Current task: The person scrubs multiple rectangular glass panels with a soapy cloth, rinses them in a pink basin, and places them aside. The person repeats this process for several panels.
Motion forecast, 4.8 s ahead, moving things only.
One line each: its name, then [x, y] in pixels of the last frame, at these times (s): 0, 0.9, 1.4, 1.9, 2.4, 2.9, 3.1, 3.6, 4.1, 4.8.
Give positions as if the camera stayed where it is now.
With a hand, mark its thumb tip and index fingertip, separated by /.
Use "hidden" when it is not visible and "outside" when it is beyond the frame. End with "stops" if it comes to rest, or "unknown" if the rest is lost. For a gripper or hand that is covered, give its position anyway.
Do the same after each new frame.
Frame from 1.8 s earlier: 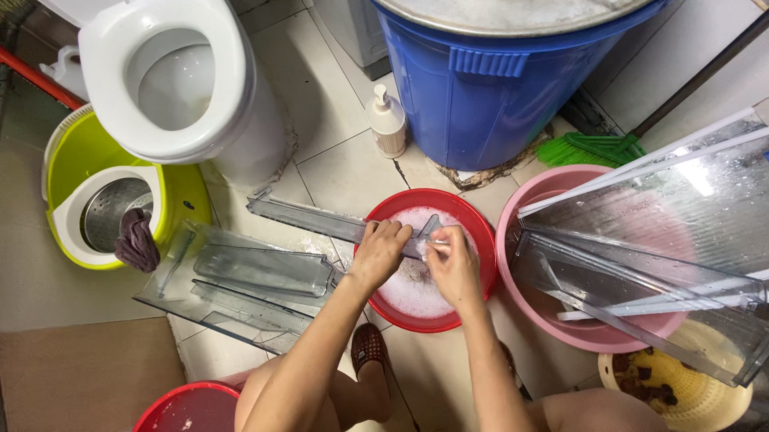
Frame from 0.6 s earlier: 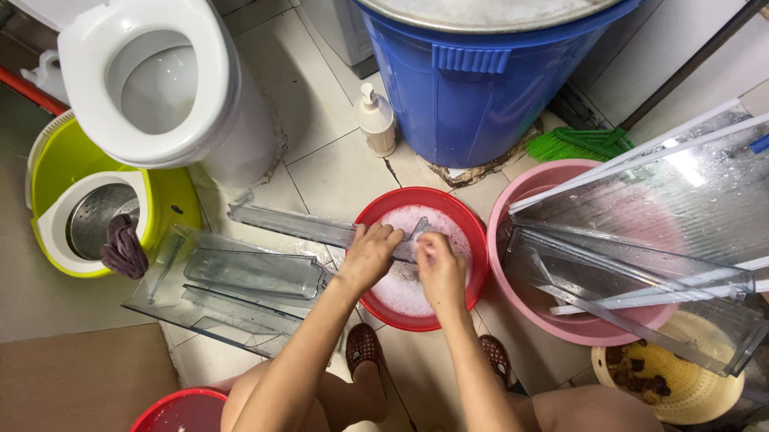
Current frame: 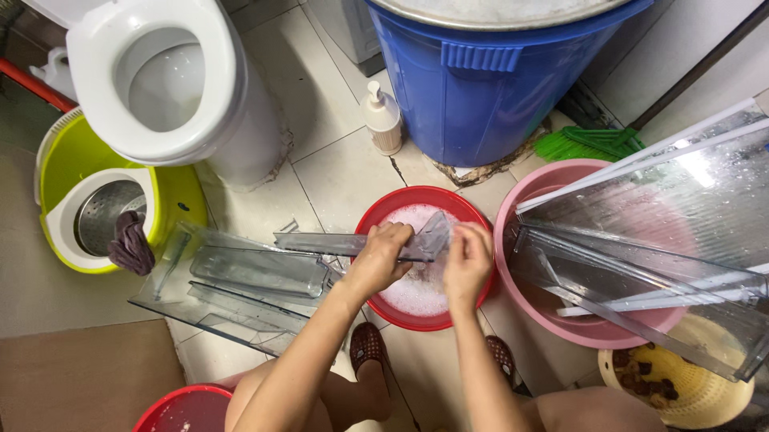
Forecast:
narrow clear plastic fridge shelf: [358, 245] [415, 155] [362, 170] [349, 161] [339, 145] [340, 151] stops
deep clear plastic fridge door bin: [646, 310] [646, 310] [646, 310] [646, 310] [646, 310] [646, 310] [646, 310] [646, 310] [646, 310] [674, 333]
narrow clear plastic fridge shelf: [643, 260] [643, 260] [643, 260] [643, 260] [643, 260] [643, 260] [643, 260] [631, 272] stops
left hand: [409, 267]/[409, 242] [406, 165]/[411, 132] [371, 212]/[381, 198] [370, 224]/[368, 210] [357, 208]/[357, 208] [384, 209]/[376, 203] [433, 207]/[434, 204] [531, 257]/[537, 252] [482, 280]/[488, 275] [513, 281]/[518, 269]
right hand: [456, 238]/[457, 231] [404, 173]/[401, 167] [409, 174]/[396, 186] [385, 202]/[379, 197] [401, 217]/[396, 220] [424, 210]/[419, 211] [474, 198]/[468, 196] [605, 261]/[610, 248] [590, 282]/[605, 272] [614, 285]/[607, 279]

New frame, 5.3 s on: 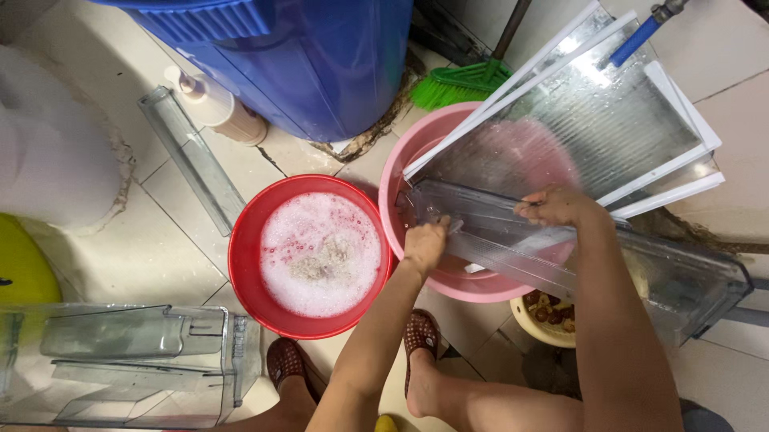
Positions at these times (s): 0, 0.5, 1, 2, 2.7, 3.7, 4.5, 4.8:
deep clear plastic fridge door bin: [577, 254] [563, 238] [515, 198] [360, 210] [228, 233] [258, 227] [260, 252] [261, 254]
white soapy cloth: [321, 259] [321, 259] [321, 259] [321, 259] [321, 259] [325, 265] [258, 263] [343, 254]
left hand: [437, 232]/[444, 223] [398, 240]/[408, 224] [339, 273]/[334, 268] [298, 222]/[251, 174] [160, 257]/[104, 218] [160, 283]/[122, 238] [180, 285]/[146, 244] [202, 286]/[162, 249]
right hand: [520, 214]/[517, 212] [501, 205]/[506, 198] [501, 172]/[502, 161] [373, 181]/[380, 163] [412, 222]/[410, 223] [337, 275]/[336, 254] [276, 279]/[261, 268] [352, 253]/[354, 239]

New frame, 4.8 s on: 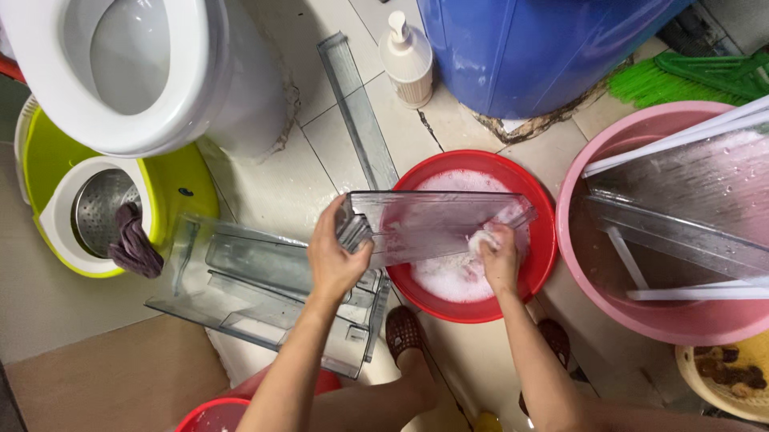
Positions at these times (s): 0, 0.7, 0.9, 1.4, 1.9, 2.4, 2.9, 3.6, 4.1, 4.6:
deep clear plastic fridge door bin: [433, 226] [435, 227] [443, 223] [451, 231] [453, 234] [452, 217] [483, 205] [484, 209] [485, 211] [500, 205]
white soapy cloth: [485, 241] [444, 235] [442, 243] [395, 239] [418, 229] [465, 222] [494, 264] [508, 259] [509, 289] [527, 239]
left hand: [366, 242]/[341, 198] [370, 226]/[341, 197] [392, 223]/[354, 190] [395, 215]/[365, 179] [404, 213]/[384, 185] [446, 207]/[423, 179] [479, 206]/[446, 172] [476, 208]/[439, 173] [483, 209]/[444, 176] [511, 210]/[467, 177]
right hand: [482, 241]/[489, 227] [434, 241]/[428, 228] [417, 239]/[415, 219] [375, 252]/[371, 240] [409, 211]/[404, 199] [466, 200]/[468, 183] [499, 230]/[498, 212] [503, 221]/[510, 212] [509, 249]/[517, 228] [520, 211]/[521, 192]

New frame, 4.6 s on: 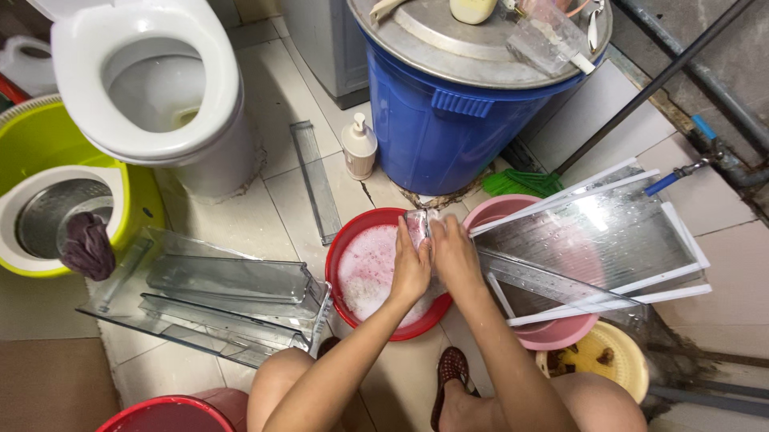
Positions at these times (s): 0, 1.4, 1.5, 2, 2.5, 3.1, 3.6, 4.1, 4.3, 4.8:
deep clear plastic fridge door bin: [419, 238] [426, 238] [426, 242] [418, 245] [413, 251] [388, 257] [382, 267] [368, 251] [357, 243] [355, 241]
white soapy cloth: [436, 223] [426, 253] [427, 243] [416, 254] [414, 234] [385, 280] [399, 286] [401, 269] [408, 267] [395, 280]
left hand: [427, 240]/[398, 218] [402, 211]/[420, 208] [399, 211]/[421, 210] [396, 210]/[408, 210] [401, 213]/[408, 215] [380, 228]/[353, 206] [356, 257]/[321, 210] [337, 257]/[308, 199] [322, 255]/[297, 193] [325, 261]/[302, 208]
right hand: [432, 237]/[432, 226] [421, 268]/[417, 225] [416, 254]/[428, 202] [423, 259]/[407, 238] [410, 247]/[405, 223] [388, 290]/[394, 267] [395, 282]/[394, 272] [403, 274]/[403, 263] [425, 268]/[428, 260] [399, 287]/[402, 288]

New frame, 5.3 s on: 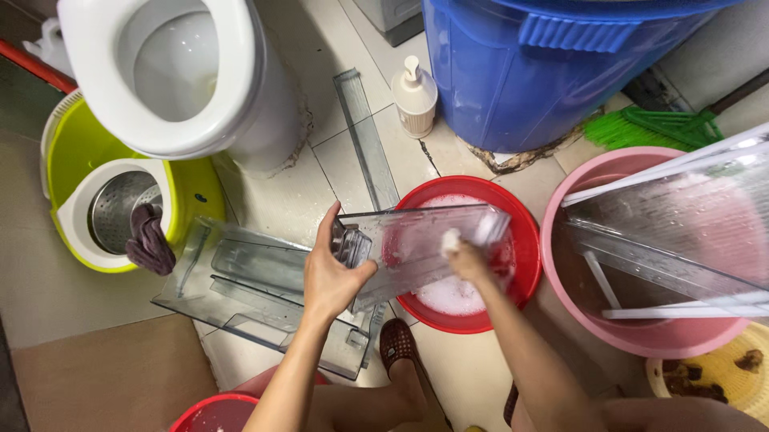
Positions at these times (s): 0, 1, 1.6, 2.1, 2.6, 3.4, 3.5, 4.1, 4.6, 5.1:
deep clear plastic fridge door bin: [418, 250] [445, 238] [479, 259] [480, 263] [484, 255] [459, 249] [457, 253] [451, 249] [463, 257] [464, 258]
white soapy cloth: [452, 242] [387, 238] [410, 216] hidden hidden [403, 280] [442, 250] [413, 218] [397, 214] [397, 216]
left hand: [371, 261]/[335, 199] [370, 257]/[326, 209] [387, 262]/[351, 214] [388, 261]/[357, 205] [377, 256]/[352, 200] [393, 258]/[350, 196] [386, 263]/[344, 199] [387, 265]/[346, 207] [390, 264]/[356, 212] [390, 262]/[359, 210]
right hand: [444, 245]/[446, 242] [394, 253]/[394, 232] [413, 212]/[417, 204] [400, 263]/[383, 243] [380, 296]/[374, 289] [411, 287]/[409, 281] [449, 266]/[449, 259] [415, 252]/[413, 220] [413, 254]/[397, 227] [404, 267]/[391, 228]

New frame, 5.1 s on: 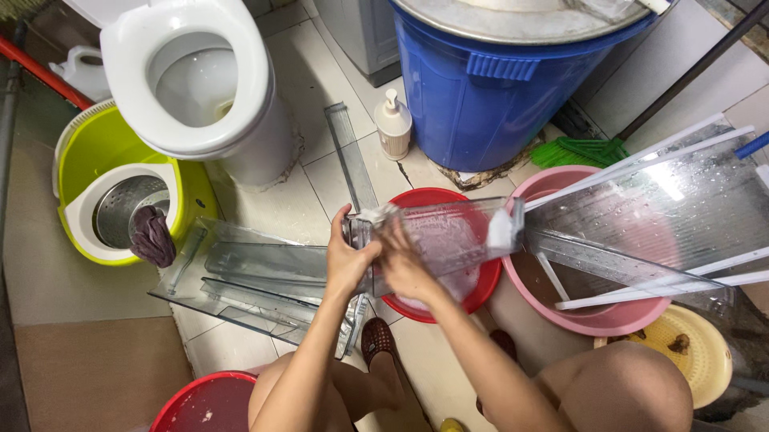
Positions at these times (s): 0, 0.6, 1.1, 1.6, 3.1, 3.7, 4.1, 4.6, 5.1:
deep clear plastic fridge door bin: [435, 244] [408, 244] [399, 206] [393, 140] [356, 164] [368, 144] [375, 138] [542, 154] [405, 127]
white soapy cloth: [379, 217] [439, 227] [463, 209] [450, 171] [479, 221] [489, 215] [473, 222] [457, 226] [440, 232]
left hand: [374, 246]/[347, 206] [389, 272]/[388, 215] [383, 235]/[306, 179] [377, 179]/[378, 164] [344, 205]/[355, 184] [369, 198]/[367, 177] [380, 193]/[369, 174] [459, 207]/[425, 171] [400, 187]/[380, 165]
right hand: [384, 263]/[374, 228] [442, 233]/[436, 218] [463, 217]/[458, 201] [447, 185]/[458, 146] [476, 224]/[483, 217] [491, 216]/[501, 208] [473, 234]/[483, 223] [449, 223]/[451, 212] [419, 269]/[424, 242]

